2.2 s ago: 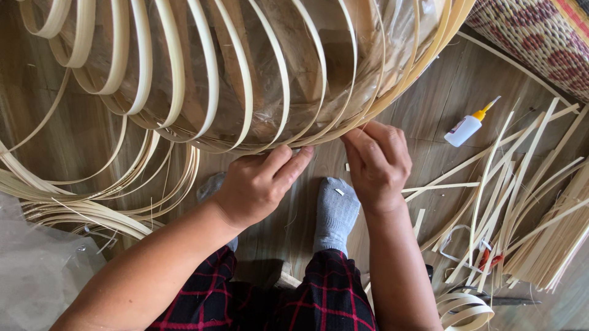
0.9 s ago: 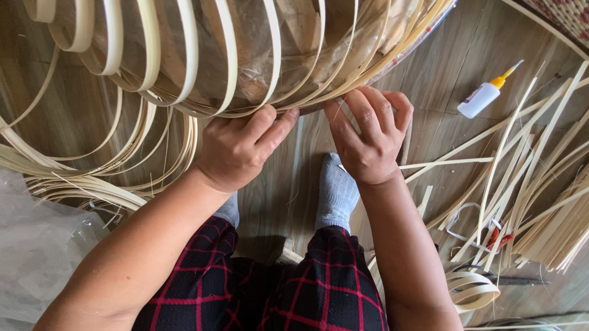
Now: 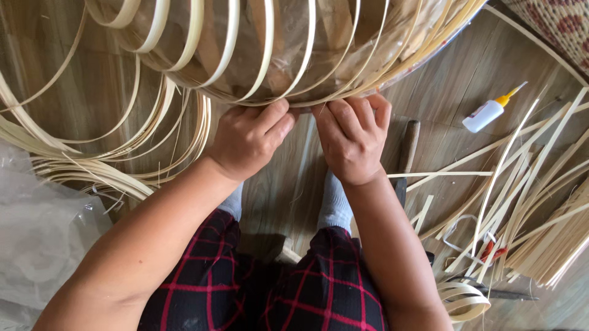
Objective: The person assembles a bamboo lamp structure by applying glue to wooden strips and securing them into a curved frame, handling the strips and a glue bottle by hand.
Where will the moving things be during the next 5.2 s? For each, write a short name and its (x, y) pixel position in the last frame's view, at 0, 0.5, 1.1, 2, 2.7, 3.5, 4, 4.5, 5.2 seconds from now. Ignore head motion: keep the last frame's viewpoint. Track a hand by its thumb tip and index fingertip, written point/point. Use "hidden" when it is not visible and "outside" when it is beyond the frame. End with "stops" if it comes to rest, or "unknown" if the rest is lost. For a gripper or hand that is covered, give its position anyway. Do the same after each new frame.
left hand: (288, 123)/(289, 120) (265, 131)/(275, 109) (264, 128)/(279, 108) (265, 122)/(284, 105) (297, 129)/(328, 110) (297, 122)/(339, 104) (294, 122)/(337, 101) (314, 116)/(354, 102) (304, 120)/(346, 100)
right hand: (318, 115)/(314, 104) (304, 110)/(307, 106) (298, 113)/(299, 106) (298, 117)/(290, 101) (372, 107)/(378, 97) (371, 104)/(368, 94) (370, 107)/(367, 97) (371, 91)/(373, 86) (368, 116)/(367, 96)

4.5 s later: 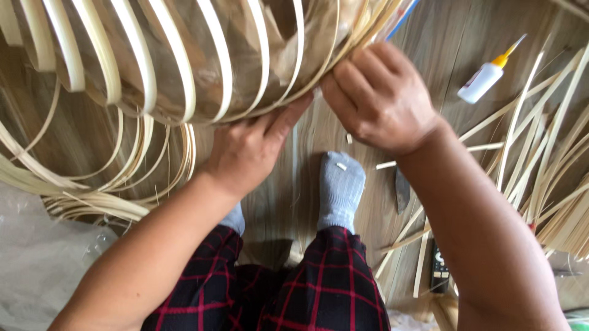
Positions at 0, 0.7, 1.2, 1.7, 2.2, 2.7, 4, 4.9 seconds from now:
left hand: (282, 108)/(313, 85) (273, 114)/(306, 85) (272, 113)/(307, 85) (271, 120)/(298, 92) (269, 113)/(304, 89) (276, 106)/(310, 82) (266, 114)/(300, 80) (272, 108)/(307, 80)
right hand: (327, 71)/(327, 64) (337, 98)/(328, 77) (336, 94)/(328, 75) (323, 90)/(320, 79) (340, 79)/(336, 75) (336, 86)/(326, 69) (333, 95)/(320, 70) (332, 92)/(323, 81)

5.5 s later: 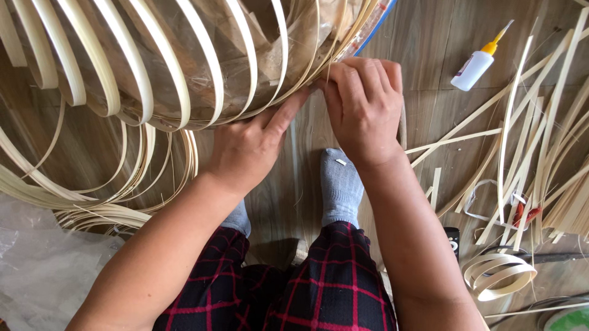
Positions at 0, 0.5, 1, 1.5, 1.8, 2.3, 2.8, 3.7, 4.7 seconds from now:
left hand: (278, 110)/(307, 87) (277, 117)/(302, 80) (283, 117)/(305, 81) (285, 118)/(309, 83) (279, 117)/(311, 86) (276, 121)/(301, 87) (281, 123)/(305, 91) (280, 116)/(310, 84) (285, 119)/(318, 86)
right hand: (321, 78)/(331, 72) (323, 94)/(340, 97) (288, 203)/(286, 199) (270, 218)/(271, 218) (336, 128)/(333, 115) (336, 94)/(323, 78) (350, 64)/(362, 55) (353, 75)/(355, 69) (337, 86)/(335, 76)

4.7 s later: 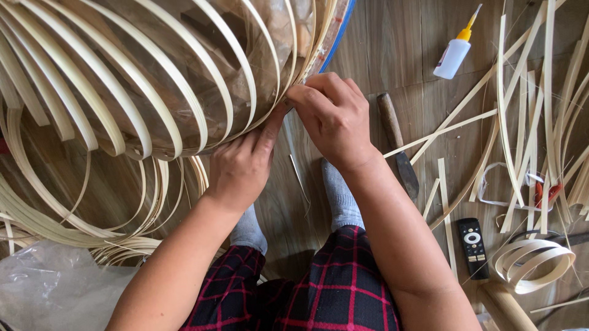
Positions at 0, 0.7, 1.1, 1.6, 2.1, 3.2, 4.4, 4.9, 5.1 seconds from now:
white glue bottle with yellow nozzle: (454, 57) (454, 57) (454, 57) (434, 37) (377, 124) (355, 120) (390, 106) (411, 100) (403, 102)
left hand: (263, 137)/(280, 103) (267, 135)/(280, 100) (275, 142)/(286, 105) (277, 137)/(293, 102) (270, 136)/(286, 103) (270, 138)/(286, 103) (274, 136)/(288, 102) stops
right hand: (299, 98)/(293, 91) (334, 106)/(334, 96) (424, 86)/(447, 75) (391, 63)/(412, 45) (368, 142)/(379, 117) (327, 131)/(349, 107) (376, 118)/(387, 93) (396, 109)/(416, 93) (383, 116)/(398, 96)

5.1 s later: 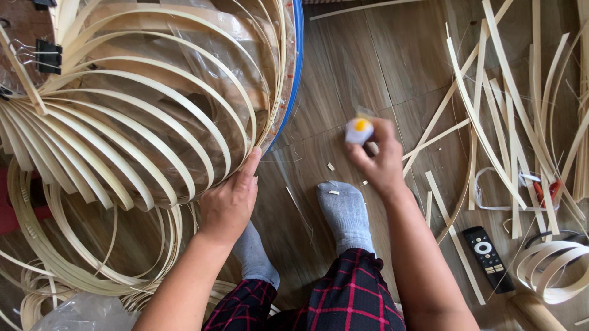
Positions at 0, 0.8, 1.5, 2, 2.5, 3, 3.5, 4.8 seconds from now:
white glue bottle with yellow nozzle: (359, 131) (317, 142) (333, 110) (391, 115) (415, 118) stops
right hand: (352, 142)/(363, 123) (315, 155)/(323, 130) (332, 128)/(341, 108) (379, 129)/(400, 116) (284, 73)/(292, 74) (281, 67)/(289, 75) (286, 72)/(291, 80) (280, 67)/(290, 75)

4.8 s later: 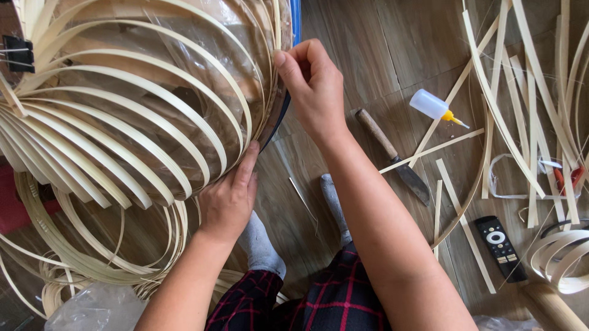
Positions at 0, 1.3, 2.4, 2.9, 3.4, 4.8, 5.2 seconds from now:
left hand: (254, 177)/(253, 143) (249, 181)/(247, 152) (240, 186)/(234, 158) (239, 187)/(232, 158) (238, 185)/(234, 160) (258, 173)/(246, 137) (255, 174)/(244, 137)
right hand: (279, 57)/(290, 65) (261, 132)/(260, 128) (255, 141)/(254, 127) (252, 145)/(255, 123) (251, 148)/(256, 125) (300, 173)/(291, 169) (299, 198)/(293, 191)

